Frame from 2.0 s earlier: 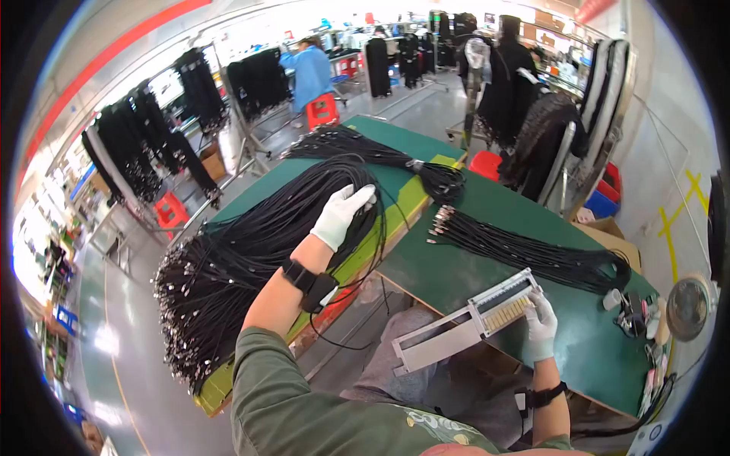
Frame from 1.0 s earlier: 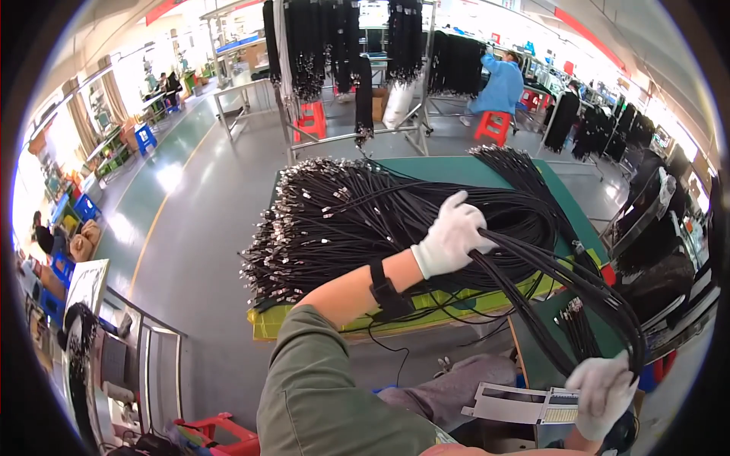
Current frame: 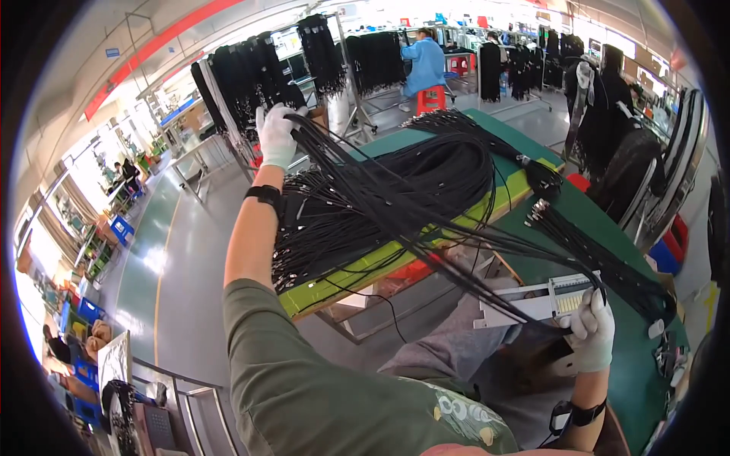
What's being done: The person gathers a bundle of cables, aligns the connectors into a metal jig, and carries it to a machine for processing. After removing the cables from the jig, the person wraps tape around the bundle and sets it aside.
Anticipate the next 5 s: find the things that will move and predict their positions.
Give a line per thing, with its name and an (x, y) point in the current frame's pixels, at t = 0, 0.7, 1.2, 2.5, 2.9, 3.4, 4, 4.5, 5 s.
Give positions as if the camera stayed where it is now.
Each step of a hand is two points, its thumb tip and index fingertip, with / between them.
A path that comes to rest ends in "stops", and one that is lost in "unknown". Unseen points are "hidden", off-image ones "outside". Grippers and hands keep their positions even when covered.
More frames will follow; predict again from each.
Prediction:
small bundle of black cables: (428, 228) (471, 252) (601, 362) (620, 369) (612, 378) (615, 359) (614, 367) (617, 361) (616, 354)
slotted metal jig: (545, 301) (545, 301) (545, 301) (545, 301) (545, 301) (538, 318) (532, 321) (539, 320) (539, 320)
left hand: (290, 118)/(293, 106) (339, 123)/(343, 120) (551, 286)/(556, 283) (553, 301)/(565, 277) (563, 318)/(578, 309) (562, 321)/(584, 300) (515, 320)/(523, 290) (536, 293)/(542, 279) (546, 298)/(545, 293)
right hand: (599, 294)/(584, 305) (603, 324)/(592, 327) unknown

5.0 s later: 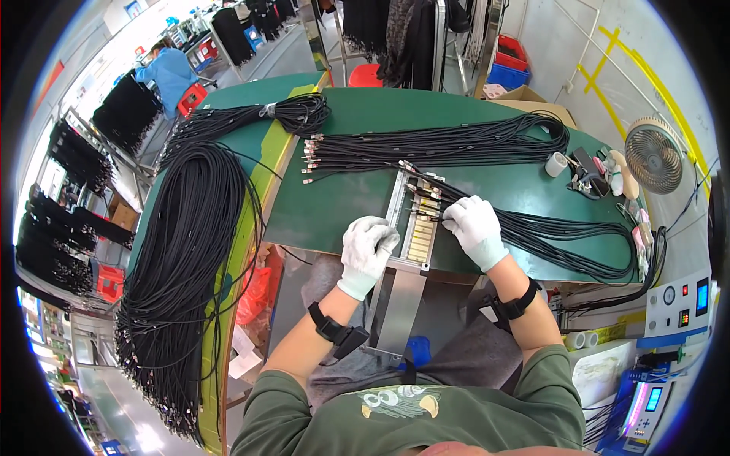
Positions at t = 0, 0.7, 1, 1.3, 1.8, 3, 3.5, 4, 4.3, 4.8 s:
left hand: (395, 238)/(391, 232) (378, 241)/(373, 240) (380, 239)/(378, 232) (391, 248)/(390, 235) (414, 277)/(415, 250) (382, 238)/(380, 231) (415, 264)/(418, 244) (406, 251)/(399, 247) (384, 237)/(381, 235) (382, 233)/(379, 227)
right hand: (445, 226)/(449, 220) (436, 255)/(440, 253) (443, 261)/(448, 258) (440, 263)/(447, 261) (457, 222)/(462, 219) (438, 256)/(448, 255) (443, 232)/(448, 228) (417, 257)/(423, 248) (443, 246)/(446, 241) (448, 251)/(456, 251)

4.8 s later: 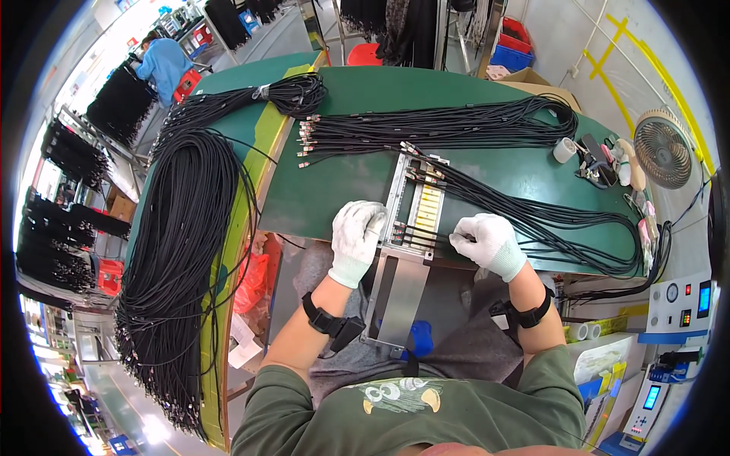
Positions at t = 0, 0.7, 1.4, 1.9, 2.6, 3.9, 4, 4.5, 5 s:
left hand: (383, 218)/(380, 212) (383, 219)/(381, 213) (421, 239)/(422, 226) (416, 219)/(412, 210) (399, 210)/(394, 203) (407, 221)/(405, 207) (415, 231)/(417, 216) (408, 216)/(400, 208) (395, 209)/(388, 207)
right hand: (453, 238)/(461, 238) (459, 235)/(464, 231) (464, 196)/(469, 193) (454, 220)/(458, 214) (443, 219)/(444, 210) (437, 230)/(442, 228) (438, 225)/(443, 222) (455, 201)/(461, 197) (433, 224)/(435, 219)

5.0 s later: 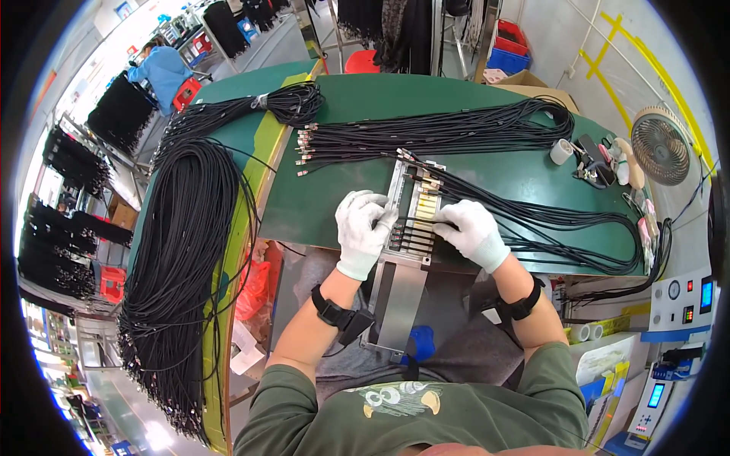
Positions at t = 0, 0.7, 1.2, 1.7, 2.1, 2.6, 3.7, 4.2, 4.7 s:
left hand: (396, 215)/(388, 214) (409, 223)/(408, 212) (417, 228)/(415, 216) (414, 225)/(406, 219) (388, 204)/(384, 203) (389, 207)/(387, 200) (404, 210)/(399, 206) (385, 210)/(381, 208) (387, 209)/(384, 204)
right hand: (433, 230)/(435, 224) (440, 230)/(446, 228) (456, 198)/(462, 193) (423, 235)/(425, 225) (445, 218)/(447, 214) (445, 218)/(449, 217) (442, 215)/(448, 208) (436, 220)/(439, 213) (443, 217)/(447, 215)

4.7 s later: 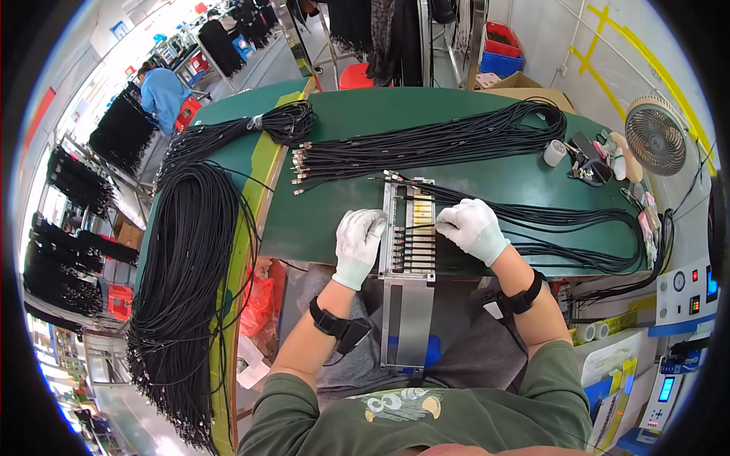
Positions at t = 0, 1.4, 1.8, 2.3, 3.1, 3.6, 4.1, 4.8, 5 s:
left hand: (383, 223)/(380, 218) (393, 219)/(385, 211) (401, 226)/(395, 221) (405, 231)/(403, 228) (387, 218)/(382, 216) (415, 231)/(413, 212) (413, 229)/(412, 216) (387, 208)/(382, 204) (394, 213)/(389, 211)
right hand: (439, 228)/(443, 225) (446, 203)/(449, 201) (434, 225)/(436, 218) (417, 235)/(418, 226) (442, 221)/(446, 220) (438, 219)/(441, 213) (454, 195)/(458, 191) (445, 209)/(449, 201) (424, 222)/(427, 215)

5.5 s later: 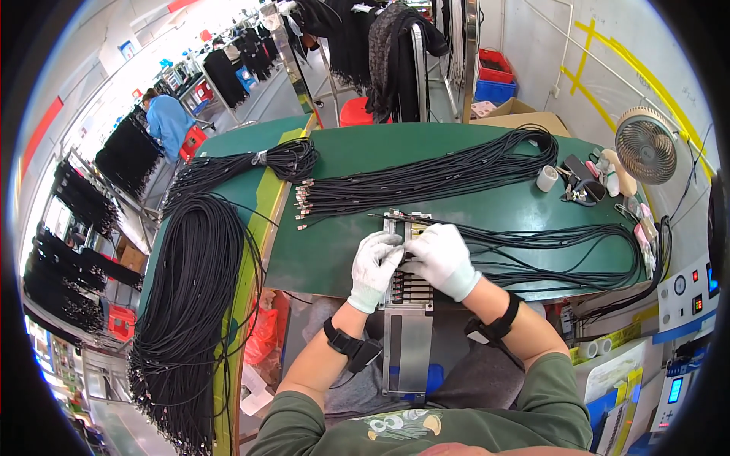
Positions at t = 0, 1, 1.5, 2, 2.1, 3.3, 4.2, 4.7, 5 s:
left hand: (398, 252)/(395, 252) (393, 249)/(391, 240) (415, 260)/(413, 246) (409, 253)/(400, 251) (409, 253)/(401, 251) (417, 260)/(416, 243) (392, 236)/(387, 233) (406, 246)/(400, 243) (385, 237)/(380, 235)
right hand: (408, 258)/(412, 249) (434, 250)/(438, 245) (440, 234)/(444, 227) (413, 260)/(415, 248) (413, 260)/(415, 247) (431, 234)/(436, 228) (459, 230)/(459, 220) (426, 246)/(428, 236) (439, 237)/(438, 232)

